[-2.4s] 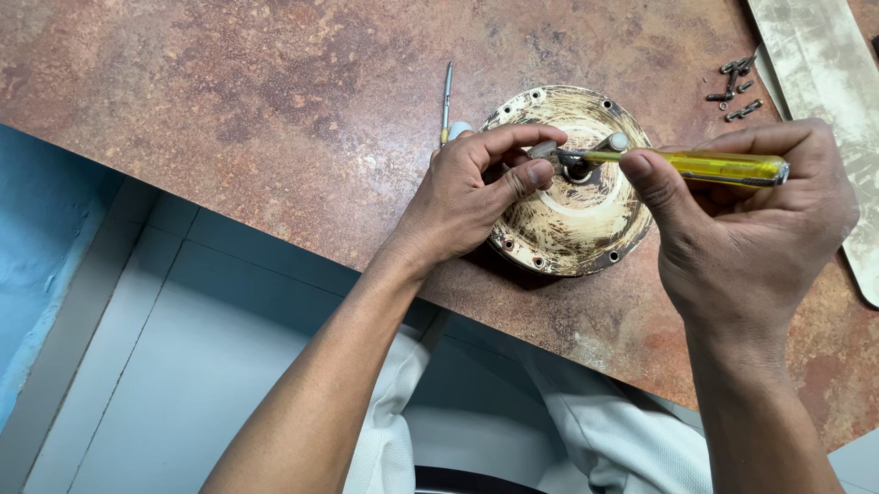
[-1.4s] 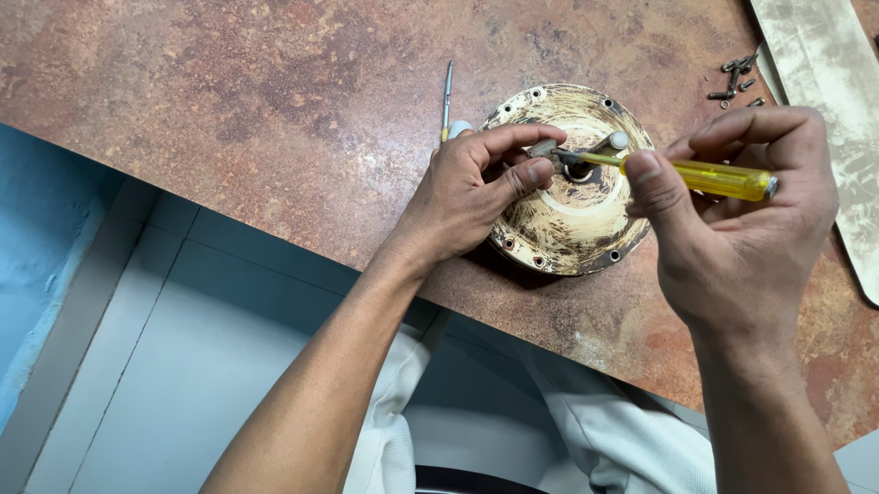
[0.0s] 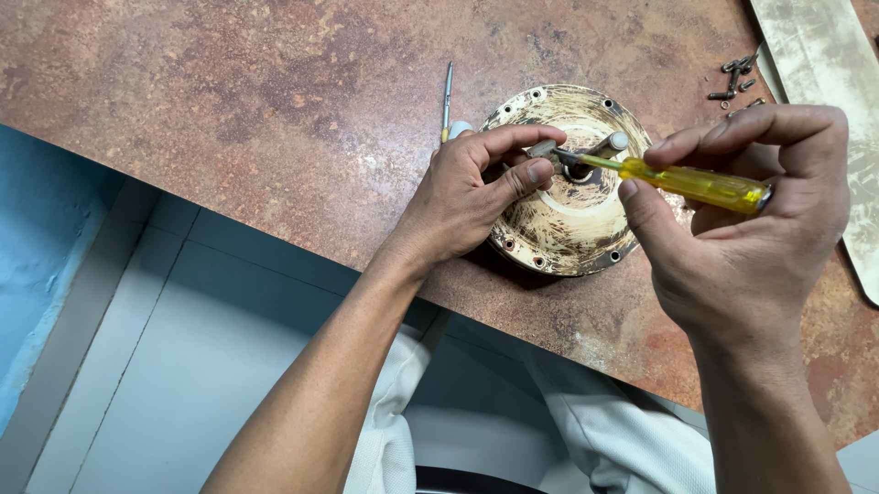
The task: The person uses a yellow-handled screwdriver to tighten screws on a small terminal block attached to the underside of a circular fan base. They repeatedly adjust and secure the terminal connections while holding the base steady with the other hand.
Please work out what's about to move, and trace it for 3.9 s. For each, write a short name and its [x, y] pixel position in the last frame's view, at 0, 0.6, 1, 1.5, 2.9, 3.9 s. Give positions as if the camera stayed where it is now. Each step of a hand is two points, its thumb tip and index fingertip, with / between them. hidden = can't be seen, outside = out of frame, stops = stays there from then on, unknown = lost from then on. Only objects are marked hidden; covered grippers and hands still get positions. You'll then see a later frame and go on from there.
yellow-handled screwdriver: [665, 177] [689, 166] [681, 168] [672, 171] [661, 181] [674, 165]
left hand: [555, 175]/[563, 142] [556, 177]/[561, 143] [556, 177]/[566, 143] [556, 177]/[566, 141] [566, 187]/[569, 153] [568, 187]/[574, 156]
right hand: [641, 171]/[719, 152] [685, 151]/[760, 133] [682, 148]/[757, 147] [669, 151]/[748, 155] [632, 173]/[699, 173] [670, 150]/[747, 147]

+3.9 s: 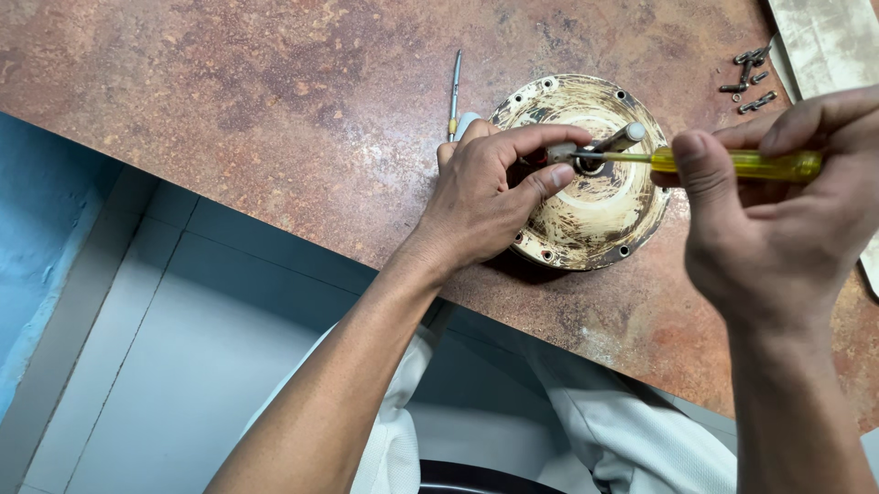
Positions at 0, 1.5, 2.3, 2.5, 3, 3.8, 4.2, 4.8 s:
yellow-handled screwdriver: [691, 162] [680, 155] [632, 280] [616, 279] [612, 274] [604, 262] [600, 269] [603, 272]
small grey terminal block: [562, 152] [567, 151] [567, 151] [575, 163] hidden hidden hidden [582, 151]
left hand: [578, 183]/[584, 151] [581, 182]/[587, 142] [569, 181]/[584, 131] [555, 178]/[594, 134] [565, 173]/[599, 135] [556, 153]/[590, 144] [555, 150]/[590, 138] [560, 148]/[589, 131]
right hand: [688, 147]/[770, 145] [710, 115]/[761, 109] [589, 189]/[583, 182] [571, 190]/[568, 180] [573, 182]/[565, 173] [575, 167]/[577, 157] [580, 168]/[573, 159] [582, 170]/[582, 165]

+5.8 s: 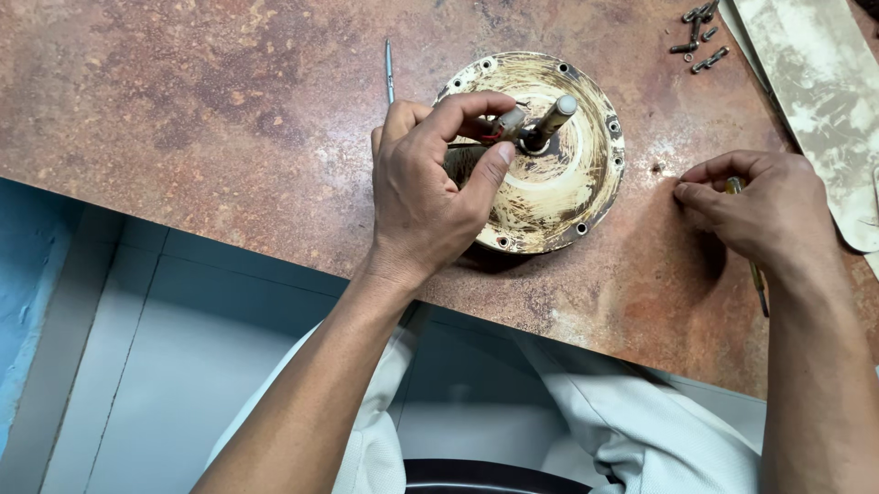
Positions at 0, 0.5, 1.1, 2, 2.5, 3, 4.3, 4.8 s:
yellow-handled screwdriver: [749, 247] [780, 238] [651, 133] [616, 167] [618, 178] [612, 174] [599, 186] [597, 183]
small grey terminal block: [510, 123] [508, 115] [500, 128] [506, 122] [511, 130] [514, 136] [516, 143] [522, 153]
left hand: [511, 148]/[508, 110] [512, 143]/[508, 104] [515, 156]/[506, 110] [524, 161]/[515, 101] [526, 165]/[517, 99] [524, 164]/[520, 105] [518, 163]/[526, 112] [535, 172]/[532, 120]
right hand: [684, 195]/[691, 190] [757, 127]/[749, 161] [711, 122]/[745, 122] [615, 154]/[632, 147] [616, 184]/[633, 163] [609, 180]/[626, 153] [585, 186]/[606, 165] [569, 183]/[594, 173]

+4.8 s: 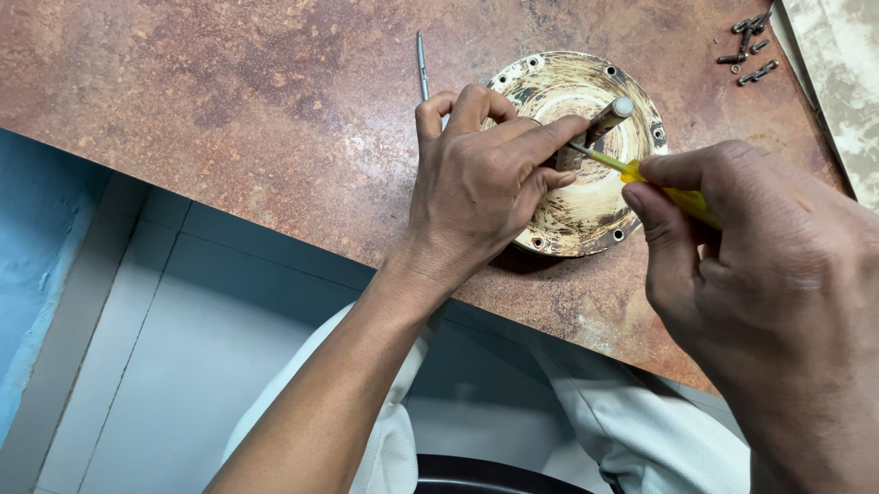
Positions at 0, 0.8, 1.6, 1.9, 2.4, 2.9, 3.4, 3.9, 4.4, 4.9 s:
yellow-handled screwdriver: [659, 185] [734, 165] [704, 170] [699, 171] [684, 176] [672, 166] [678, 164] [687, 150] [688, 162] [688, 149]
left hand: [580, 173]/[583, 119] [581, 185]/[578, 125] [586, 193]/[586, 134] [587, 194]/[588, 138] stops
right hand: [628, 184]/[658, 174] [714, 181]/[767, 150] [687, 169]/[742, 162] [685, 172]/[743, 150] [662, 190]/[718, 169] [645, 176]/[699, 143] [636, 188]/[715, 125] [672, 164]/[725, 123] [674, 169]/[720, 127] [701, 174]/[748, 120]

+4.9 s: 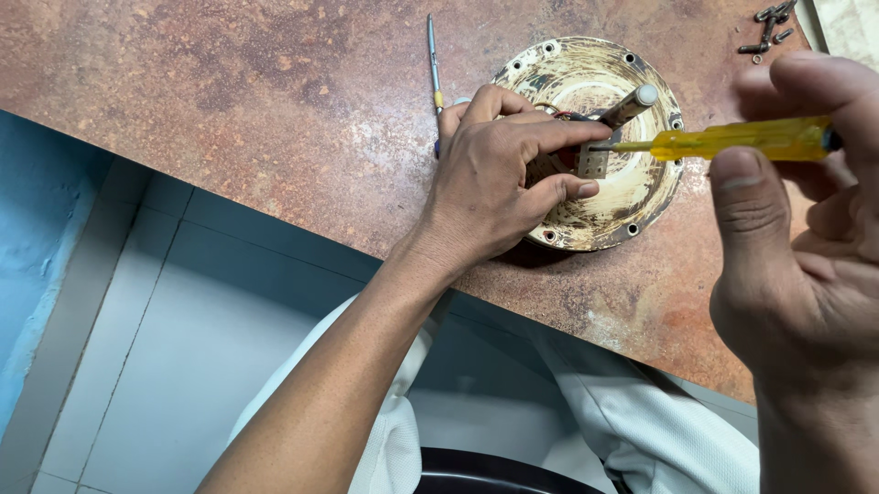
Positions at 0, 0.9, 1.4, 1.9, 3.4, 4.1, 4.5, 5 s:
right hand: [725, 168]/[777, 113] [738, 187]/[785, 152] [745, 205]/[783, 179] [752, 200]/[787, 178] [761, 177]/[813, 143] [772, 174]/[827, 132] [744, 187]/[804, 145] [763, 192]/[799, 163]

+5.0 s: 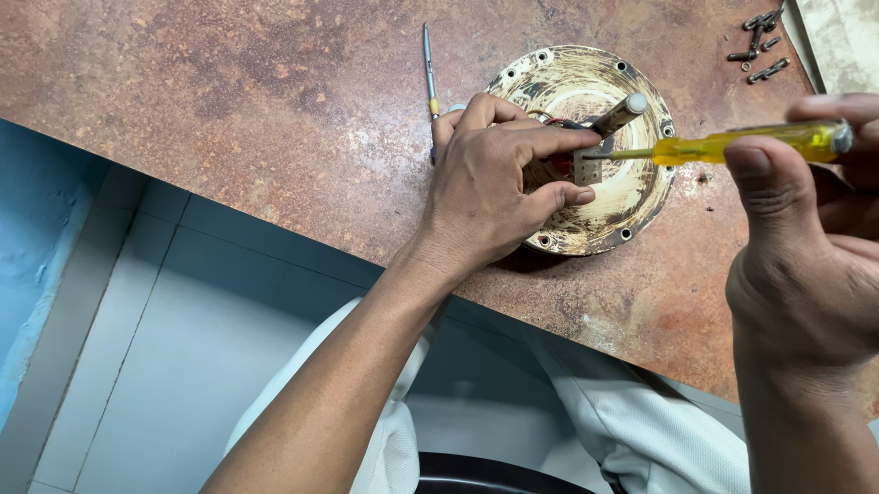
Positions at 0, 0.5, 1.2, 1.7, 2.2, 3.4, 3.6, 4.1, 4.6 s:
right hand: [755, 194]/[790, 165] [765, 169]/[801, 158] [754, 183]/[810, 165] [741, 193]/[802, 170] [731, 181]/[797, 162] [746, 180]/[796, 162] [732, 182]/[786, 176] [742, 179]/[793, 161] [736, 166]/[792, 156]

